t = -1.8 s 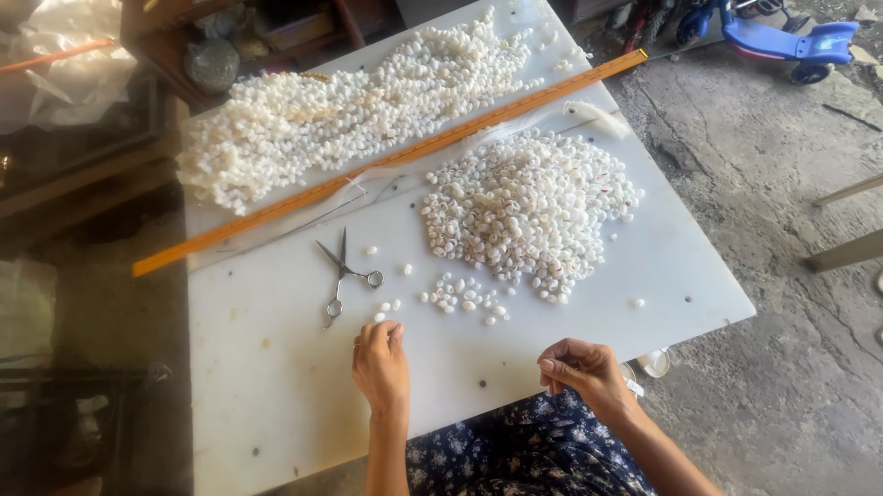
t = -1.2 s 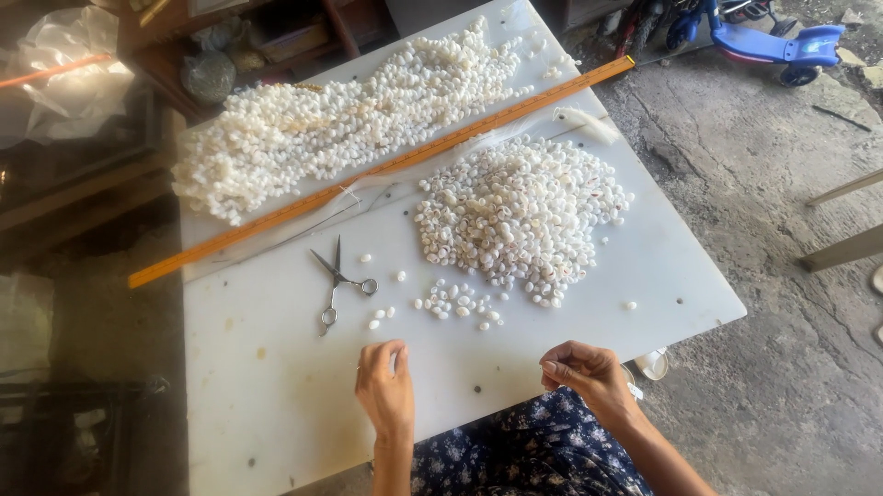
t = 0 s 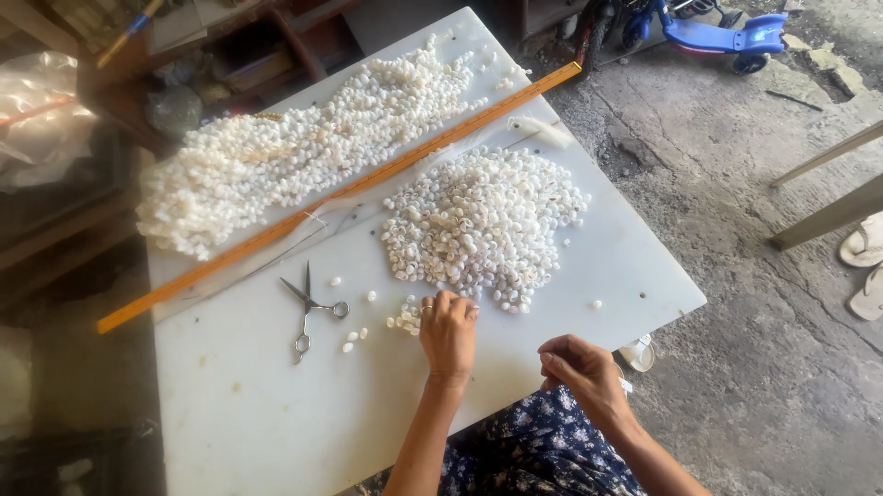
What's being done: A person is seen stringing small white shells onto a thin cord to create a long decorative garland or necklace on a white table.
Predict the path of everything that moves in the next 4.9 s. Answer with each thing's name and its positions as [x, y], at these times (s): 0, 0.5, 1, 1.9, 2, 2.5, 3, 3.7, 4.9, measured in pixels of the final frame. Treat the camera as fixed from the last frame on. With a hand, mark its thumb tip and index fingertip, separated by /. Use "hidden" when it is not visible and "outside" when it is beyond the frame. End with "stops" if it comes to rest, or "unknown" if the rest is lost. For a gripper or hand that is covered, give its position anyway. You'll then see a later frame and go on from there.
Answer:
thin clear cord: hidden hidden [515, 368] [487, 369] [487, 369] [480, 388] [474, 398] stops
small white shell: hidden hidden [495, 342] [482, 370] [483, 371] hidden hidden hidden hidden
left hand: [474, 310]/[472, 306] [511, 308]/[510, 300] [494, 342]/[492, 334] [482, 365]/[485, 363] [481, 364]/[482, 364] [477, 399]/[519, 381] [454, 395]/[453, 399] [484, 406]/[465, 408] [476, 397]/[468, 400]
right hand: [545, 359]/[540, 357] [552, 360]/[548, 357] [519, 370]/[513, 370] [491, 376]/[484, 374] [492, 371]/[483, 374] [498, 361]/[491, 367] [496, 382]/[495, 386] [475, 405]/[470, 414] [470, 414]/[466, 410]

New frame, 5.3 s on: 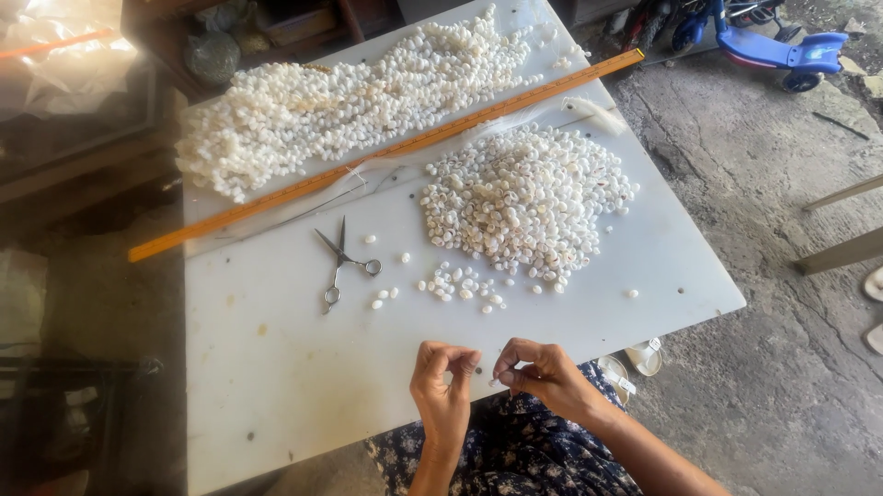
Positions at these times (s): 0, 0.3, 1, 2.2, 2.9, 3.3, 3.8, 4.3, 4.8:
thin clear cord: [488, 378] [480, 369] [497, 385] [505, 358] [506, 363] [498, 378] [489, 382] [502, 373] [509, 379]
left hand: [477, 352]/[473, 361] [446, 348]/[446, 360] [485, 375]/[479, 379] [509, 375]/[500, 358] [505, 363]/[503, 372] [477, 362]/[482, 378] [415, 361]/[425, 398] [455, 386]/[462, 379] [504, 389]/[503, 377]
right hand: [501, 376]/[494, 380] [512, 379]/[503, 383] [503, 379]/[504, 384] [518, 351]/[502, 352] [509, 375]/[511, 348] [511, 371]/[520, 350] [516, 380]/[520, 360] [514, 370]/[530, 359] [517, 379]/[540, 380]

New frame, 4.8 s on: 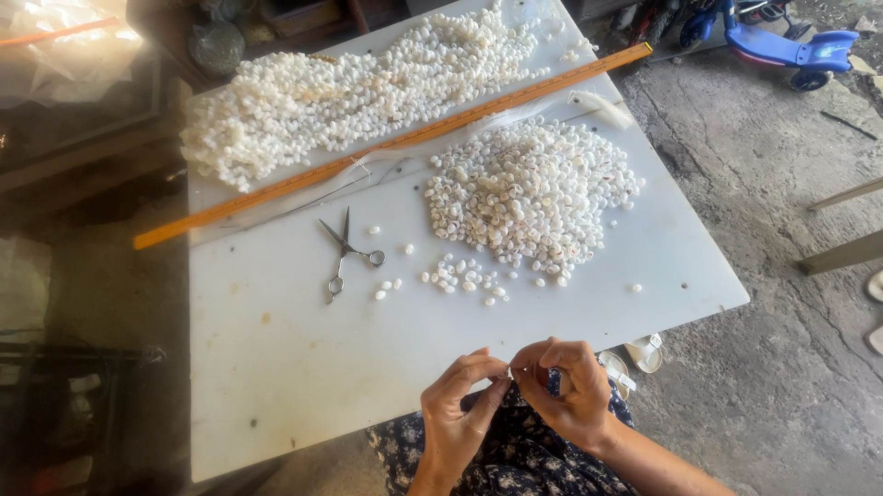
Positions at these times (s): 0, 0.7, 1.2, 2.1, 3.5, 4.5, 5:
right hand: [520, 370]/[543, 371] [519, 386]/[547, 393] [517, 377]/[532, 378] [517, 374]/[533, 372] [510, 367]/[508, 368] [716, 334]/[711, 337] unknown

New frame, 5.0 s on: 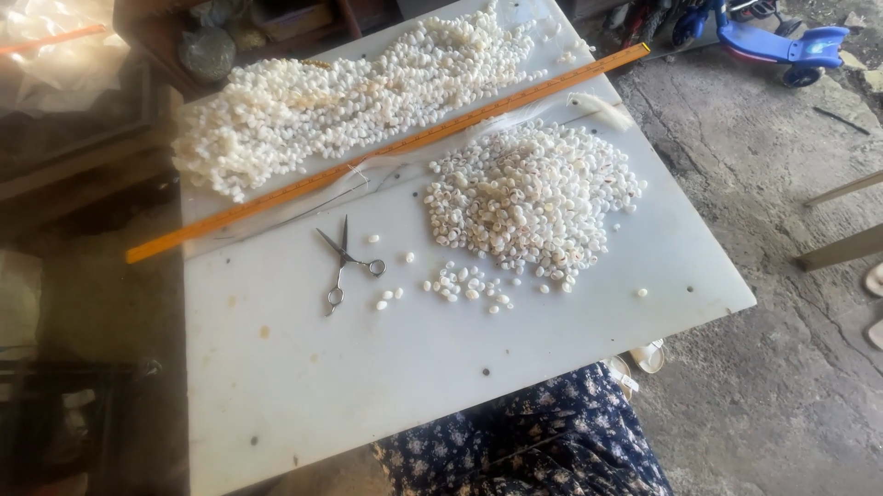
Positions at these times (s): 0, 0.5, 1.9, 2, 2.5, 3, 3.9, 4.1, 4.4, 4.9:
thin clear cord: hidden hidden [531, 336] [521, 333] [510, 319] [507, 318] [509, 323] [516, 315] [508, 321] [504, 322]

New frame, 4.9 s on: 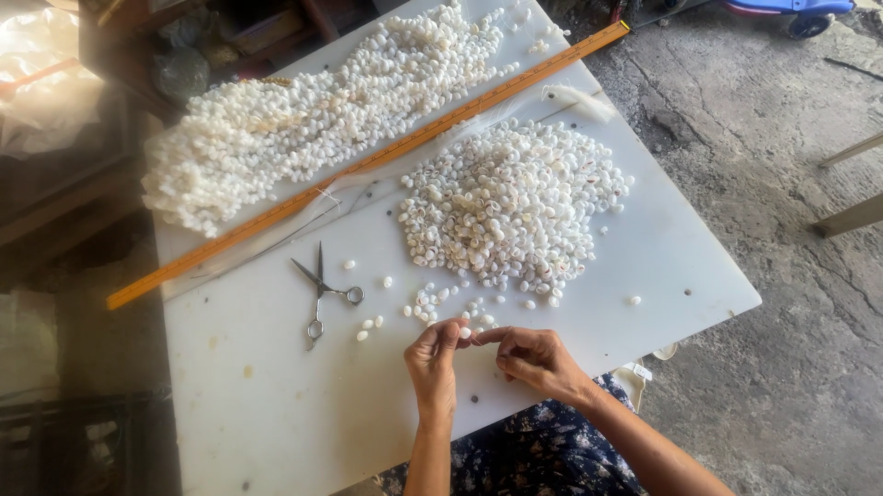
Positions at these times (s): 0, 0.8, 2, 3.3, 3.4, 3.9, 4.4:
thin clear cord: [488, 350] [487, 348] [551, 302] [554, 306] [553, 306] hidden hidden
left hand: [453, 324]/[465, 326] [462, 330]/[471, 328] [444, 324]/[444, 308] [429, 281]/[426, 286] [413, 282]/[413, 292] [491, 291]/[505, 286] [534, 303]/[544, 294]
right hand: [499, 360]/[504, 367] [494, 355]/[485, 349] [554, 306]/[546, 310] [558, 304]/[547, 308] [561, 307]/[550, 312] [672, 288]/[664, 301] [631, 304]/[620, 310]

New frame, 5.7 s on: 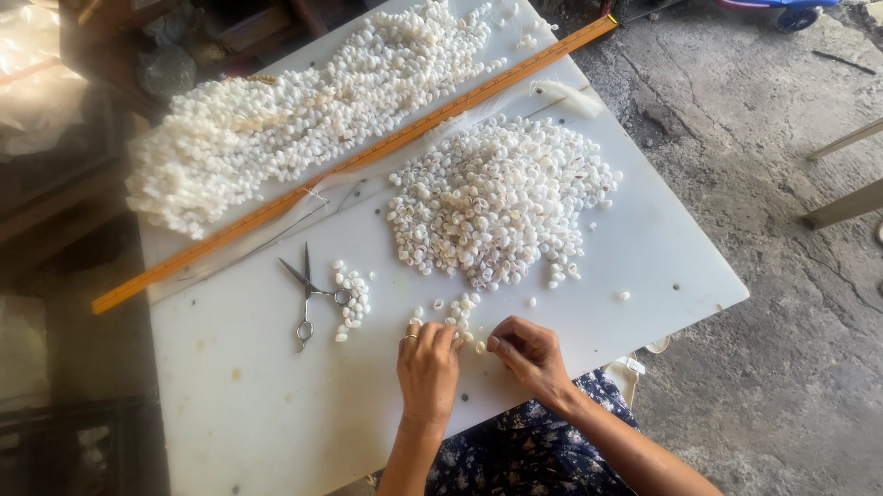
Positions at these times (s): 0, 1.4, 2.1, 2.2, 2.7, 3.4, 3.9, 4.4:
thin clear cord: [490, 342] [480, 342] [471, 342] [471, 342] [474, 342] [483, 331] [478, 339] [470, 344]
small white shell: hidden [443, 326] [456, 329] [453, 329] [470, 336] hidden hidden hidden
small white shell: hidden hidden hidden hidden hidden hidden [432, 334] [449, 326]
left hand: [460, 343]/[454, 328] [441, 329]/[438, 322] [446, 325]/[452, 321] [445, 325]/[451, 321] [465, 334]/[468, 328] [428, 343]/[427, 335] [429, 340]/[426, 338] [448, 328]/[442, 317]
right hand: [488, 341]/[488, 348] [481, 341]/[476, 339] [475, 348]/[476, 353] [476, 348]/[477, 355] [474, 345]/[476, 345] [483, 332]/[479, 329] [476, 341]/[474, 340] [476, 351]/[475, 355]

